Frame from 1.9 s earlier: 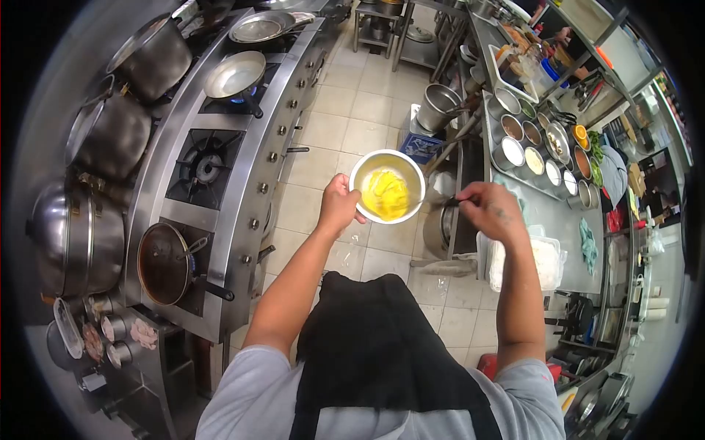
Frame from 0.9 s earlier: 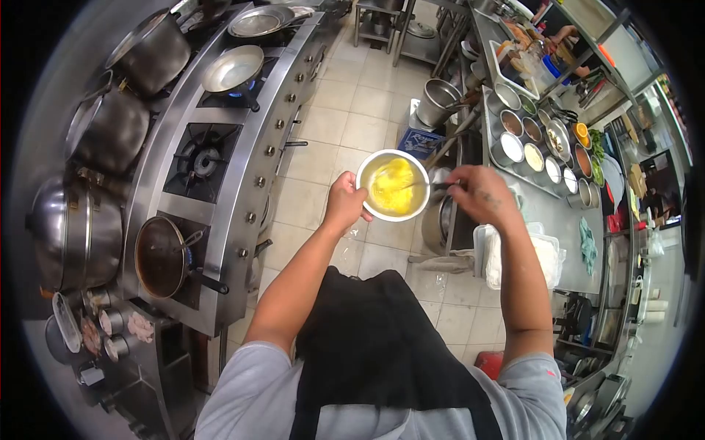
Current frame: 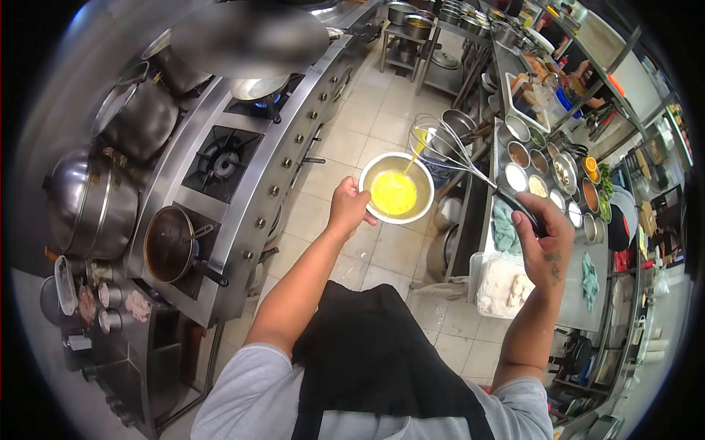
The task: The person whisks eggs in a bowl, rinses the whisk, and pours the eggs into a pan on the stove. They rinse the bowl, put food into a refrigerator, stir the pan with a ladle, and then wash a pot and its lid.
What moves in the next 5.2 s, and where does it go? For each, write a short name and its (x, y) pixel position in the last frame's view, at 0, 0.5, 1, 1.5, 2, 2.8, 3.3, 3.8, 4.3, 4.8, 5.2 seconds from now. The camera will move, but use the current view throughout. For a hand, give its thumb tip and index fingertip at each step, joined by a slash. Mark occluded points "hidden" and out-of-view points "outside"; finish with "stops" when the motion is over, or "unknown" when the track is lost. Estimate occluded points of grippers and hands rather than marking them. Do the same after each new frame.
small steel mixing bowl: (395, 188) (379, 202) (267, 217) (134, 277) (100, 311) (128, 326) stops
wire whisk with black handle: (474, 170) (418, 213) (271, 222) (114, 275) (68, 297) (108, 317) (124, 319) (90, 343) (98, 352) stops
left hand: (369, 190)/(365, 187) (352, 208)/(349, 204) (242, 240)/(237, 238) (128, 298)/(126, 298) (102, 329)/(102, 331) (125, 338)/(127, 339) (116, 361)/(119, 361) (86, 333)/(88, 330) (93, 345)/(96, 344) stops
right hand: (518, 212)/(522, 196) (451, 223)/(450, 216) (305, 213)/(303, 205) (120, 258)/(118, 252) (72, 284)/(69, 280) (108, 318)/(108, 313) (125, 320)/(130, 318) (92, 346)/(98, 352) (101, 352)/(106, 354) (95, 352)/(101, 353) (96, 349)/(100, 347)

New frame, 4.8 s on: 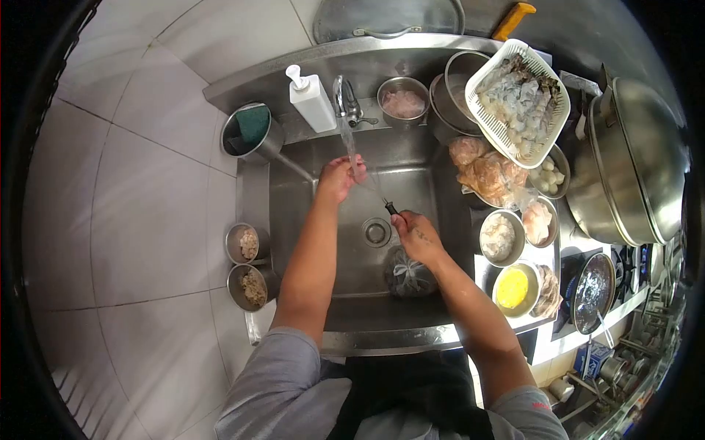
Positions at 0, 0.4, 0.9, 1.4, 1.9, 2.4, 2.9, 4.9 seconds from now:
small steel mixing bowl: (515, 288) (515, 288) (515, 288) (515, 288) (515, 288) (515, 291) (512, 298) (656, 359)
wire whisk with black handle: (380, 196) (383, 196) (380, 194) (407, 263) (467, 341) (613, 370) (564, 416) hidden
left hand: (352, 154)/(355, 153) (355, 164)/(356, 162) (346, 158)/(346, 151) (371, 119)/(359, 122) (341, 172)/(323, 164) (497, 300)/(490, 296) (489, 310)/(487, 305) unknown
right hand: (396, 213)/(398, 223) (406, 215)/(414, 220) (402, 213)/(412, 215) (429, 287)/(438, 281) (494, 353)/(496, 340) (618, 376)/(622, 372) (557, 423)/(563, 420) unknown

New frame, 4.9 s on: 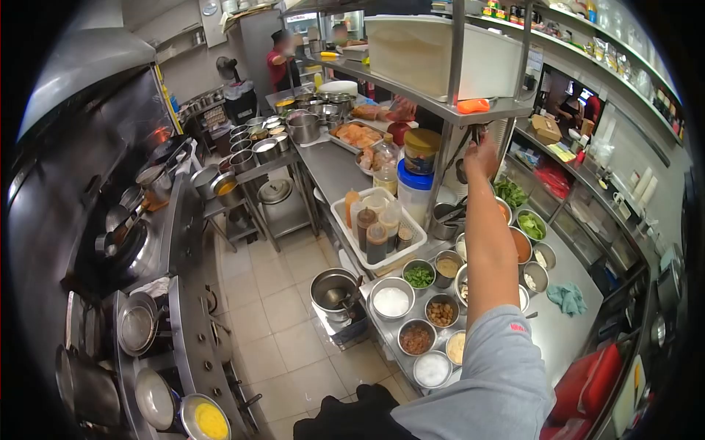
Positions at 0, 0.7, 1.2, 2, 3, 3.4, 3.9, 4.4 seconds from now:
small steel mixing bowl: (206, 419) outside hidden hidden hidden hidden hidden hidden
right hand: (473, 140)/(480, 132) (470, 144)/(475, 142) (220, 434)/(220, 424) outside unknown

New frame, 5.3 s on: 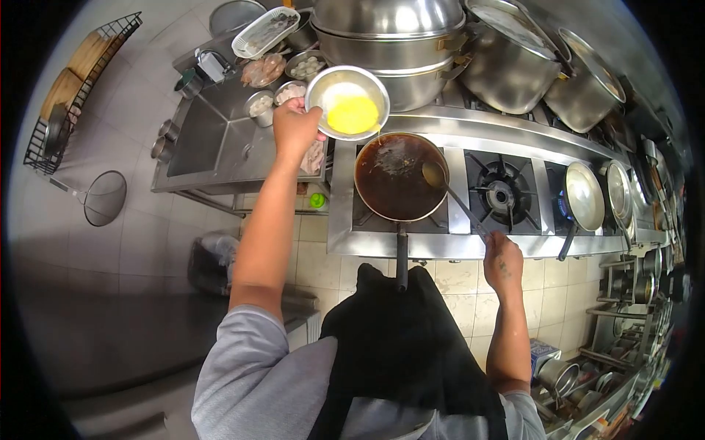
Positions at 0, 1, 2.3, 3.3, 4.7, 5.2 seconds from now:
small steel mixing bowl: (347, 103) (380, 114) (398, 103) (359, 103) (424, 126) (416, 143)
long metal cooking spoon: (458, 201) (460, 208) (467, 203) (454, 204) (473, 188) (470, 197)
left hand: (318, 106)/(317, 105) (351, 116)/(350, 109) (374, 103)/(370, 100) (335, 109)/(334, 106) (401, 131)/(399, 125) (391, 148)/(390, 140)
right hand: (492, 235)/(492, 239) (491, 240)/(491, 245) (494, 233)/(494, 238) (485, 231)/(485, 237) (497, 212)/(496, 216) (494, 217)/(492, 221)

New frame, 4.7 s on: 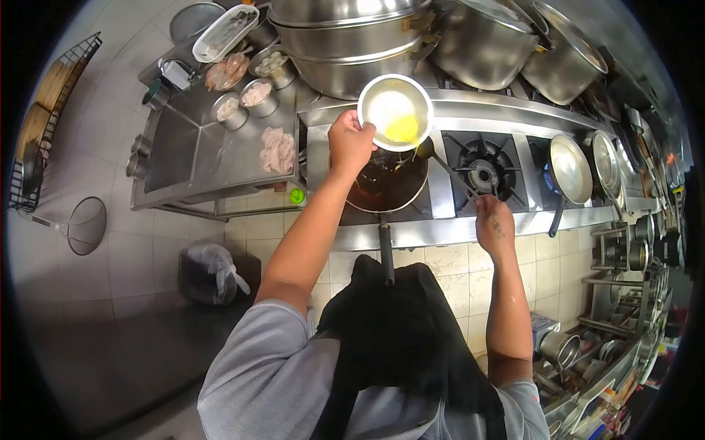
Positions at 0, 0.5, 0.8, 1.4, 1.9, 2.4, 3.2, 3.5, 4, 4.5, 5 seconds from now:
small steel mixing bowl: (394, 112) (387, 131) (358, 139) (308, 114) (323, 93) (368, 89) (405, 105) (410, 131) (384, 142) (383, 93) (397, 116)
long metal cooking spoon: (453, 174) (450, 183) (447, 185) (435, 180) (437, 181) (441, 195) (453, 183) (452, 183) (448, 186) (452, 182) (461, 181)
left hand: (370, 121)/(368, 114) (360, 141)/(359, 132) (330, 151)/(328, 143) (287, 128)/(285, 124) (305, 105)/(302, 108) (354, 104)/(348, 108) (382, 118)/(373, 122) (384, 143)/(376, 147) (350, 154)/(342, 160) (349, 114)/(344, 110) (368, 139)/(367, 135)
right hand: (481, 197)/(480, 201) (478, 203)/(476, 207) (474, 204)/(472, 208) (469, 203)/(470, 209) (470, 208)/(470, 214) (477, 227)/(476, 232) (481, 209)/(481, 215) (481, 208)/(479, 214) (477, 210)/(476, 214) (481, 208)/(480, 210) (495, 210)/(493, 202)

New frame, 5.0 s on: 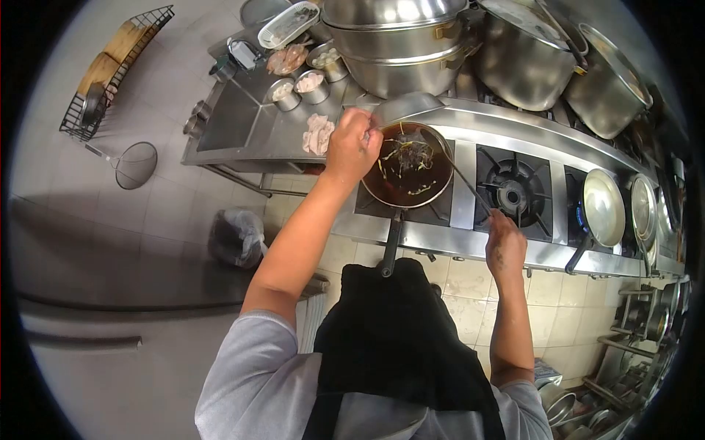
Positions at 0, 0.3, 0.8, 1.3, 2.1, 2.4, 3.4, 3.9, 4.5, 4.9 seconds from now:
small steel mixing bowl: (405, 110) (397, 119) (371, 135) (373, 144) (290, 126) stops
long metal cooking spoon: (465, 181) (459, 174) (433, 196) (446, 206) (252, 94) (241, 98) (234, 93) (246, 87) (247, 94) (253, 103)
left hand: (371, 125)/(370, 120) (361, 137)/(356, 137) (345, 143)/(343, 144) (351, 146)/(353, 146) (234, 120)/(236, 121) (246, 73)/(249, 71) (242, 100)/(245, 99) (255, 86)/(257, 87) (256, 92)/(258, 92) (258, 97)/(262, 99)
right hand: (495, 217)/(495, 210) (489, 224)/(491, 216) (438, 247)/(438, 245) (440, 261)/(430, 271) (258, 108)/(260, 119) (241, 108)/(241, 117) (235, 99)/(234, 103) (236, 89)/(239, 86) (237, 93)/(241, 96) (239, 97)/(244, 102)

